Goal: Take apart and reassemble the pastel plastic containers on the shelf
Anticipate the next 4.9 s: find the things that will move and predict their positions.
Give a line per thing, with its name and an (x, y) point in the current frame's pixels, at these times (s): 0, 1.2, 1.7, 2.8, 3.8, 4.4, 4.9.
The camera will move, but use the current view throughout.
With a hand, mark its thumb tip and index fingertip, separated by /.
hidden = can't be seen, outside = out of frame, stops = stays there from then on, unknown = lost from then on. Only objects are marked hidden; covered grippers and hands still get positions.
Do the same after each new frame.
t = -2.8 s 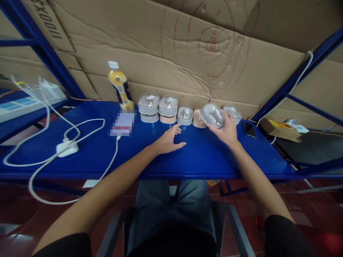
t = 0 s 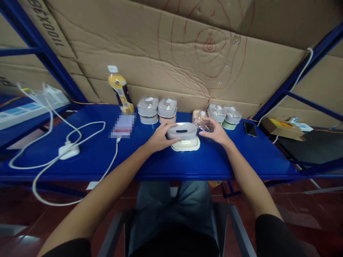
gray plastic container: (181, 131) (186, 140) (186, 140) (201, 112) stops
gray plastic container: (167, 107) (167, 107) (167, 107) (166, 107) (182, 137) (184, 140) (176, 128)
clear plastic lid: (204, 125) (187, 138) (186, 137) hidden hidden hidden hidden
clear plastic lid: hidden hidden hidden (167, 105) (183, 133) (193, 132) (206, 129)
left hand: (180, 139)/(179, 126) (182, 153)/(182, 128) (182, 151)/(180, 126) (177, 135)/(176, 132) (179, 142)/(179, 126) (184, 151)/(182, 126) (176, 133)/(174, 130)
right hand: (198, 134)/(199, 120) (187, 151)/(183, 129) (188, 155)/(185, 132) (171, 116)/(171, 98) (188, 145)/(187, 129) (192, 142)/(190, 126) (205, 137)/(203, 125)

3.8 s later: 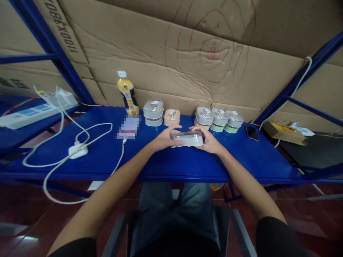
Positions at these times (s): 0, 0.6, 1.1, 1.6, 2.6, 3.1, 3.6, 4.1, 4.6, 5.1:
gray plastic container: (186, 139) (187, 143) (180, 131) (187, 140) (189, 136) (186, 119) stops
peach plastic container: (172, 117) (172, 117) (172, 117) (172, 117) (172, 117) (171, 117) (180, 138) (187, 143) (180, 132) (188, 139)
clear plastic lid: (186, 135) (196, 135) (208, 132) (202, 133) (188, 134) (186, 117) hidden hidden hidden hidden
clear plastic lid: hidden hidden hidden hidden hidden hidden (179, 134) (190, 136) (207, 130) (203, 132)
left hand: (183, 144)/(183, 128) (187, 153)/(185, 129) (179, 135)/(177, 133) (187, 150)/(184, 130) (178, 136)/(178, 123) (173, 127)/(176, 115) unknown
right hand: (191, 147)/(191, 131) (195, 144)/(194, 129) (207, 140)/(205, 128) (201, 144)/(199, 126) (190, 148)/(196, 132) (190, 126)/(191, 122) (179, 144)/(180, 125) (188, 144)/(189, 130) (203, 133)/(204, 127) (197, 140)/(198, 126)

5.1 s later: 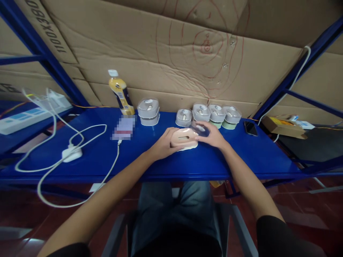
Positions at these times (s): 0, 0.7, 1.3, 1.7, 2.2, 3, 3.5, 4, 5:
peach plastic container: (183, 137) (185, 140) (179, 138) (166, 126) (169, 116) stops
gray plastic container: (148, 108) (148, 108) (148, 108) (148, 108) (152, 107) (186, 135) (185, 140) (181, 137) (175, 129)
clear plastic lid: (199, 129) (186, 137) (179, 135) (166, 124) hidden hidden hidden hidden hidden
clear plastic lid: hidden hidden hidden hidden hidden (187, 132) (186, 137) (205, 134) (204, 135)
left hand: (183, 146)/(181, 130) (186, 151)/(180, 125) (178, 150)/(176, 133) (169, 136)/(165, 126) (164, 109)/(147, 99) (182, 145)/(186, 125) (184, 152)/(183, 128) (179, 147)/(182, 137) (175, 136)/(173, 132)
right hand: (194, 138)/(194, 123) (182, 149)/(179, 130) (181, 148)/(182, 126) (182, 141)/(182, 133) (185, 139)/(185, 135) (186, 148)/(189, 120) (184, 146)/(186, 129) (203, 144)/(203, 130) (202, 147)/(201, 128)

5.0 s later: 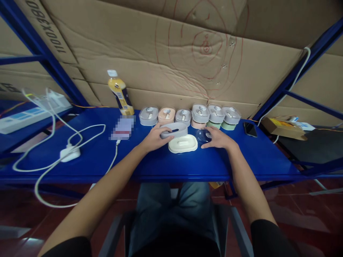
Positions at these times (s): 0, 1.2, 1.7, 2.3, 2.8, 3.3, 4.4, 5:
gray plastic container: (174, 130) (185, 142) (185, 143) (175, 108) (183, 111) stops
gray plastic container: (148, 116) (148, 116) (148, 116) (148, 116) (148, 116) (151, 114) (185, 141) (172, 131)
clear plastic lid: (203, 136) (186, 140) (186, 140) (176, 106) hidden hidden hidden hidden
left hand: (173, 137)/(172, 132) (184, 157)/(183, 129) (185, 155)/(183, 129) (183, 114)/(167, 103) (170, 106)/(161, 102) (157, 119)/(144, 111) (181, 151)/(186, 132) (171, 137)/(172, 132)
right hand: (200, 147)/(200, 129) (183, 153)/(178, 134) (183, 154)/(180, 132) (202, 122)/(199, 124) (202, 122)/(199, 125) (201, 122)/(199, 127) (194, 136)/(195, 124) (200, 138)/(201, 127)

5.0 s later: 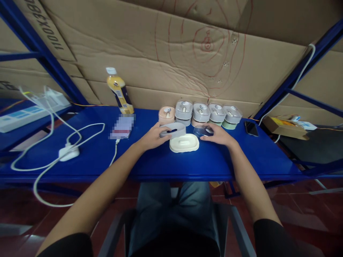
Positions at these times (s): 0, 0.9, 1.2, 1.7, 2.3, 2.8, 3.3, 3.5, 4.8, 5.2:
gray plastic container: (217, 112) (217, 112) (217, 112) (217, 112) (217, 112) (204, 112) (201, 111) stops
gray plastic container: (201, 111) (201, 111) (201, 111) (201, 111) (201, 111) (187, 112) (185, 111) stops
gray plastic container: (183, 121) (183, 121) (183, 121) (183, 121) (183, 121) (170, 122) (167, 122) stops
peach plastic container: (167, 114) (167, 114) (167, 114) (167, 114) (168, 120) (155, 122) (149, 121) stops
gray plastic container: (184, 109) (184, 109) (184, 109) (184, 109) (184, 109) (170, 109) (167, 109) stops
gray plastic container: (173, 130) (185, 141) (185, 141) (162, 102) (166, 107) (151, 108) (149, 108) stops
gray plastic container: (233, 114) (233, 114) (233, 114) (233, 114) (231, 114) (220, 113) (216, 112) (217, 112) (183, 138) (184, 139)
green plastic container: (229, 125) (229, 125) (229, 125) (229, 125) (229, 125) (218, 123) (213, 120) stops
peach plastic container: (199, 123) (199, 123) (199, 123) (199, 123) (199, 123) (186, 125) stops
green plastic container: (215, 123) (215, 123) (215, 123) (215, 123) (215, 123) (203, 124) (200, 124) stops
clear plastic lid: (203, 131) (186, 139) (186, 139) (162, 100) (166, 105) hidden hidden hidden hidden hidden
clear plastic lid: hidden hidden hidden hidden hidden hidden hidden hidden (184, 136) (203, 126)
left hand: (171, 136)/(173, 131) (184, 154)/(184, 130) (184, 153)/(185, 131) (170, 111)/(151, 99) (166, 104)/(157, 102) (149, 103)/(142, 102) (145, 104)/(136, 103) (145, 103)/(137, 103) (185, 151)/(183, 124) (183, 147)/(185, 140)
right hand: (200, 137)/(201, 127) (183, 154)/(181, 131) (183, 155)/(180, 132) (249, 109)/(248, 109) (238, 112)/(235, 112) (225, 113)/(223, 110) (211, 118)/(223, 107) (211, 118)/(223, 108) (181, 148)/(180, 128) (198, 132)/(198, 122)

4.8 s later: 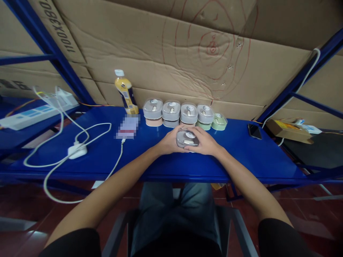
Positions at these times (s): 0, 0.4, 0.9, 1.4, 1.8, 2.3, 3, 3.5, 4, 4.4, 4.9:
gray plastic container: (188, 139) (189, 140) (172, 130) (189, 141) (190, 141) (189, 141) (233, 142) (233, 121) stops
green plastic container: (219, 121) (219, 121) (219, 121) (219, 121) (219, 121) (219, 121) (219, 121) (219, 121) (221, 131) (207, 143) (190, 143)
clear plastic lid: (188, 137) (207, 128) (205, 134) (193, 136) (190, 139) (190, 138) (235, 140) hidden hidden hidden hidden
clear plastic lid: hidden hidden hidden hidden hidden hidden hidden hidden (222, 129) (207, 140) (205, 132)
left hand: (189, 152)/(187, 125) (187, 148)/(189, 141) (173, 135)/(171, 132) (189, 151)/(187, 126) (190, 154)/(186, 126) (189, 154)/(185, 126) (188, 148)/(188, 132) (187, 147)/(187, 133) (187, 147)/(188, 134) (190, 156)/(189, 130) (188, 152)/(190, 143)
right hand: (185, 149)/(184, 129) (202, 134)/(202, 124) (202, 144)/(201, 130) (192, 146)/(190, 127) (187, 151)/(185, 131) (186, 151)/(183, 133) (233, 149)/(241, 137) (229, 129)/(239, 119) (221, 138)/(225, 129) (202, 151)/(206, 133) (200, 139)/(203, 127)

